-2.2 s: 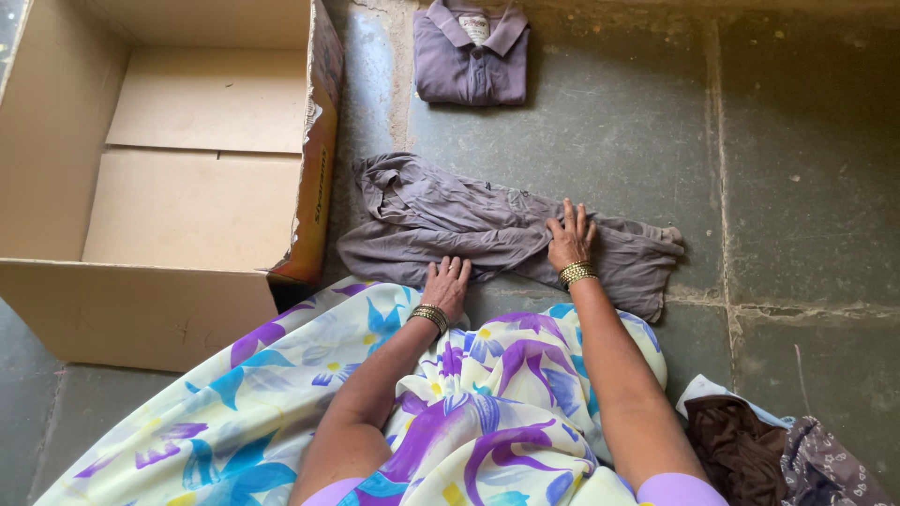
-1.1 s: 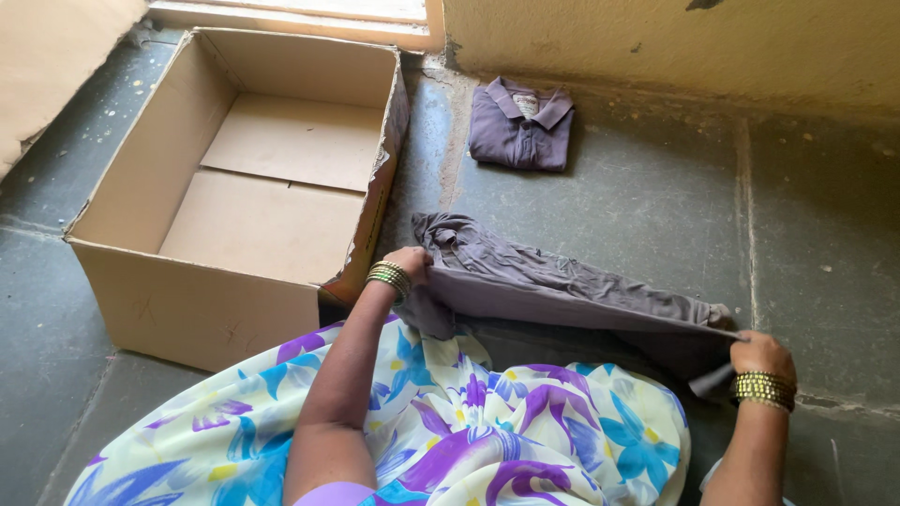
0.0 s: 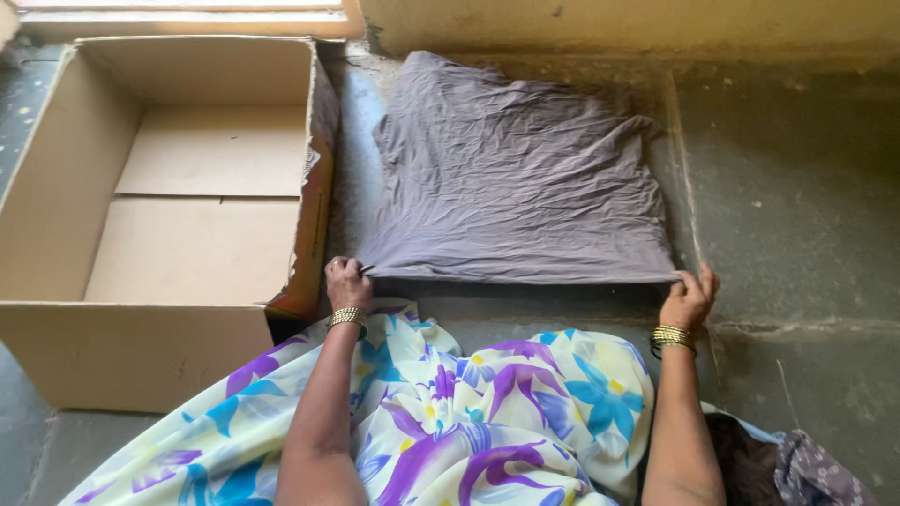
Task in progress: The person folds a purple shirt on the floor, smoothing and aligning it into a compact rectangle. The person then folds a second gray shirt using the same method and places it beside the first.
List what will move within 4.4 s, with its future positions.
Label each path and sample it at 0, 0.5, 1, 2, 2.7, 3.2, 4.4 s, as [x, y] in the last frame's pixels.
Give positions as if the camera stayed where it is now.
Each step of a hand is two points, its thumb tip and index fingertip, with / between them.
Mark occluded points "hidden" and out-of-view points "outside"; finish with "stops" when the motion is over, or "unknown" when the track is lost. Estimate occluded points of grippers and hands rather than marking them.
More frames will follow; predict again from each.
gray wrinkled T-shirt: [517, 183] [520, 176] [515, 177] [515, 222] [518, 218] [522, 210] [506, 193]
left hand: [361, 275]/[360, 267] [351, 274]/[355, 269] [359, 262]/[354, 257] [361, 297]/[364, 287] [345, 288]/[347, 282] [348, 253]/[345, 253] [331, 244]/[327, 241]
right hand: [678, 280]/[677, 268] [679, 296]/[692, 286] [655, 286]/[674, 285] [692, 317]/[707, 308] [698, 335]/[707, 330] [715, 315]/[721, 321] [696, 265]/[694, 261]

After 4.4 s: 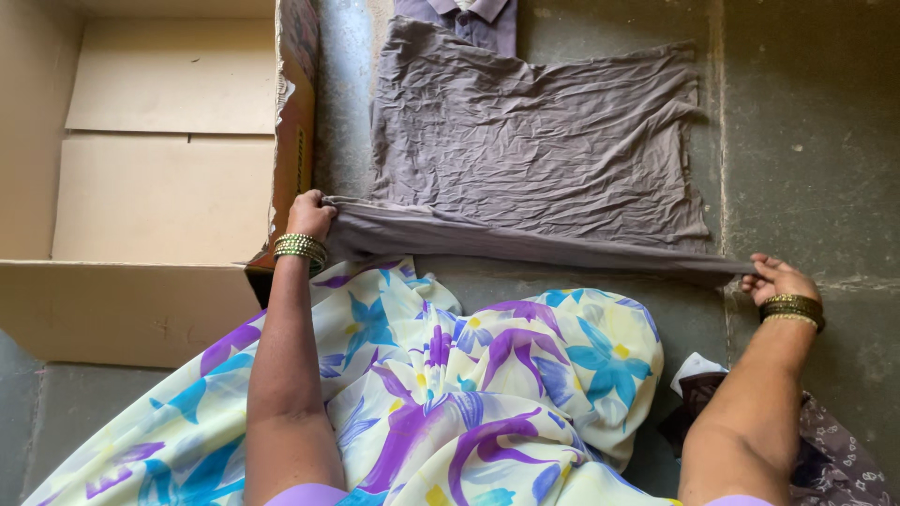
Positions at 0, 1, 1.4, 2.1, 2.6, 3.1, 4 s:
gray wrinkled T-shirt: [537, 157] [530, 147] [549, 174] [572, 228] [563, 238] [557, 240] [568, 243]
left hand: [332, 210]/[328, 205] [358, 225]/[326, 221] [363, 250]/[353, 243] [364, 272]/[356, 262] [367, 217]/[364, 210] [466, 150]/[481, 121] [472, 202]/[482, 185]
right hand: [752, 254]/[750, 248] [667, 212]/[729, 229] [690, 271]/[720, 281] [644, 296]/[683, 268] [601, 224]/[607, 229] [518, 246]/[525, 243] [535, 214]/[542, 222]

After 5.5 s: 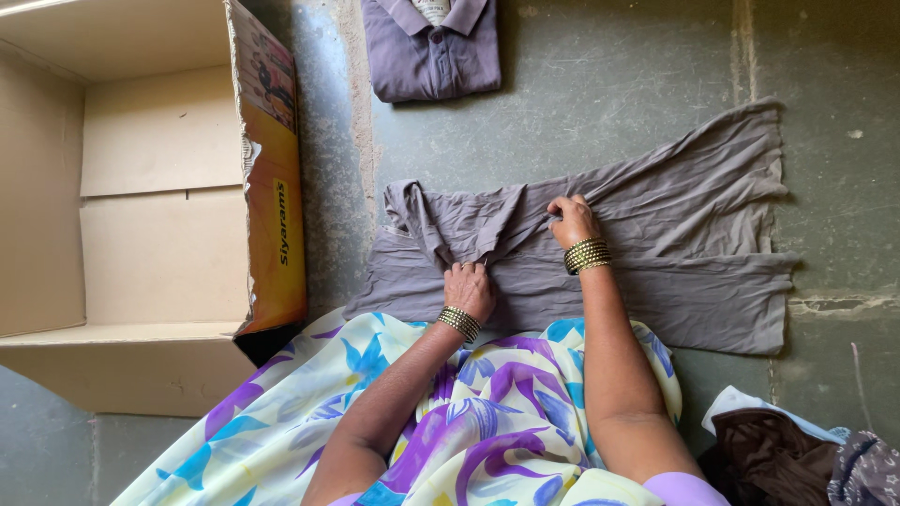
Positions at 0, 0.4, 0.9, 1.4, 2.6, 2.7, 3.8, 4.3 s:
left hand: [487, 283]/[481, 272] [498, 275]/[487, 263] [512, 273]/[507, 243] [507, 266]/[502, 236] [374, 205]/[370, 203] [385, 201]/[374, 198] [365, 206]/[367, 204] [373, 221]/[373, 203]
right hand: [551, 225]/[552, 209] [548, 226]/[553, 209] [549, 225]/[554, 212] [522, 233]/[517, 220] [495, 226]/[499, 223] [479, 254]/[480, 247] [477, 257]/[481, 236] [476, 243]/[476, 244]

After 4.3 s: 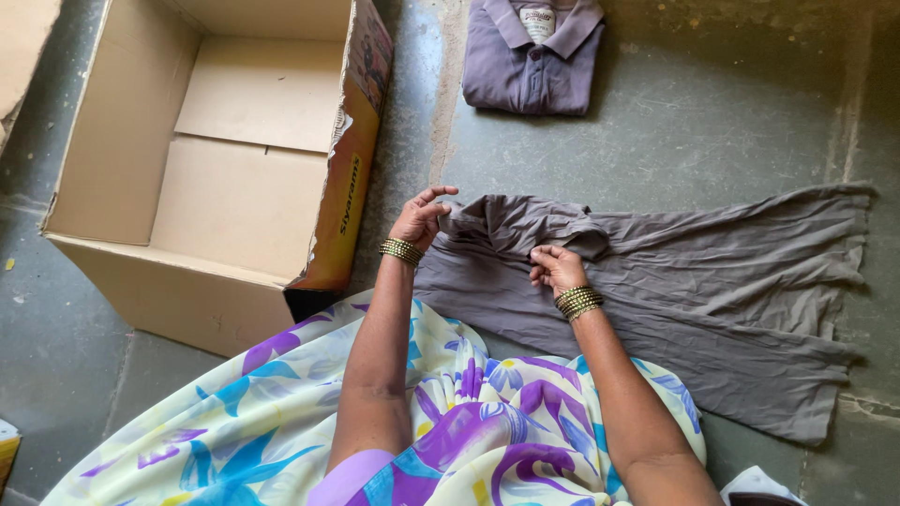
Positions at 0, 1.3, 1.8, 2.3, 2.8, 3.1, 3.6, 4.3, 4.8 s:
gray wrinkled T-shirt: [644, 298] [637, 299] [647, 295] [647, 298] [637, 288] [626, 282] [613, 280] [609, 275] [601, 304]
left hand: [446, 208]/[450, 191] [443, 195]/[454, 173] [444, 200]/[456, 183] [445, 167]/[448, 161] [467, 222]/[465, 240] [487, 237]/[482, 240] [488, 236]/[488, 236] [468, 214]/[469, 209] [457, 243]/[455, 239]
right hand: [535, 252]/[533, 253] [552, 255]/[550, 249] [537, 250]/[536, 236] [530, 247]/[531, 239] [493, 283]/[480, 257] [494, 283]/[478, 261] [645, 211]/[651, 195] [864, 228]/[863, 216] [825, 379]/[834, 371]

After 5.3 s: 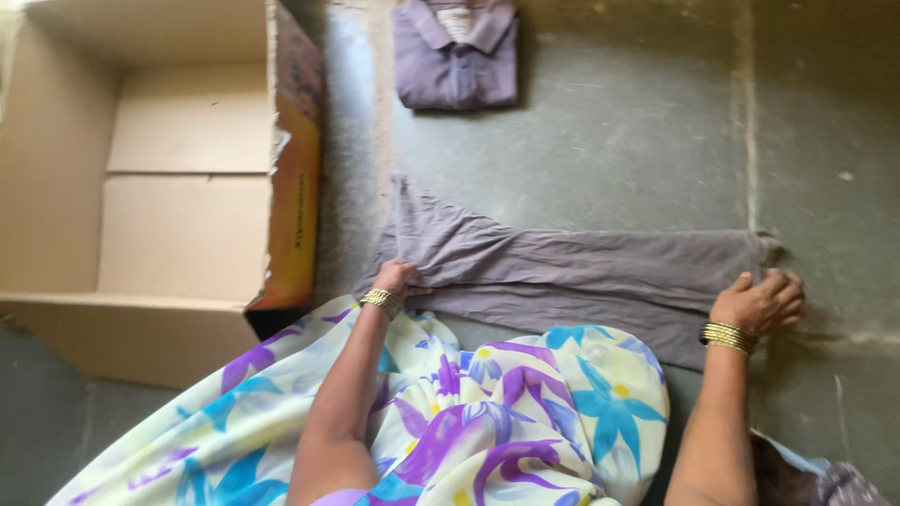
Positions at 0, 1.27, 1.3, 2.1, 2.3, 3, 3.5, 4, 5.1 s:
gray wrinkled T-shirt: [577, 278] [565, 219] [565, 217] [557, 223] [554, 224] [539, 225] [559, 230] [545, 229] [572, 223]
left hand: [415, 266]/[416, 260] [386, 229]/[378, 225] [386, 233]/[379, 229] [384, 235]/[380, 236] [377, 214]/[371, 229] [446, 256]/[443, 228] [429, 233]/[431, 225] [457, 219]/[459, 194] [451, 200]/[441, 167]
right hand: [744, 278]/[767, 278] [633, 216]/[670, 194] [632, 223]/[667, 200] [631, 226]/[665, 206] [633, 226]/[666, 208] [713, 229]/[748, 222] [796, 231]/[802, 233] [611, 188]/[627, 164] [687, 192]/[726, 177]

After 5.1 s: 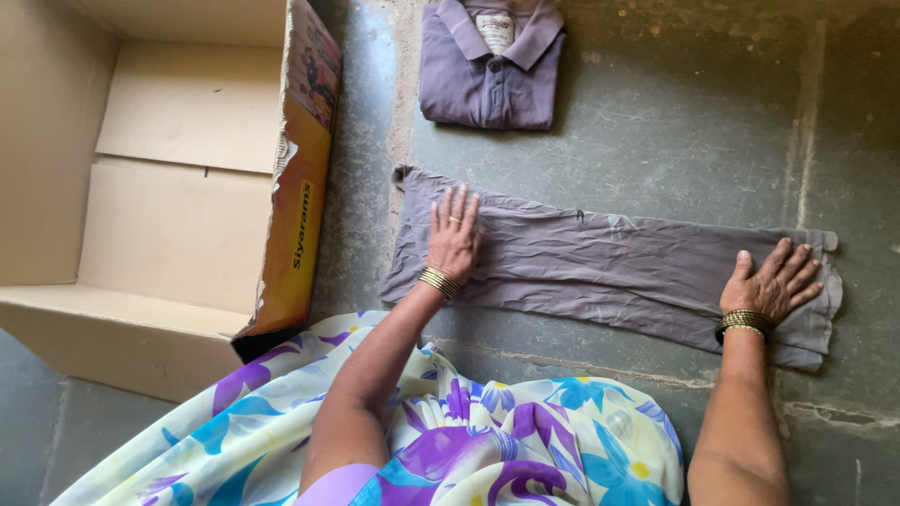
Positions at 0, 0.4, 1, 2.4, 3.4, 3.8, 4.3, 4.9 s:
left hand: [479, 228]/[472, 193] [440, 219]/[415, 190] [430, 249]/[409, 242] [492, 245]/[488, 243] [387, 205]/[389, 203] [398, 259]/[395, 252] [410, 261]/[409, 244] [450, 295]/[454, 269]
right hand: [743, 252]/[791, 240] [744, 255]/[793, 241] [743, 250]/[791, 238] [489, 253]/[490, 239] [469, 272]/[461, 256] [470, 288]/[443, 283] [472, 270]/[477, 231] [481, 267]/[489, 228]

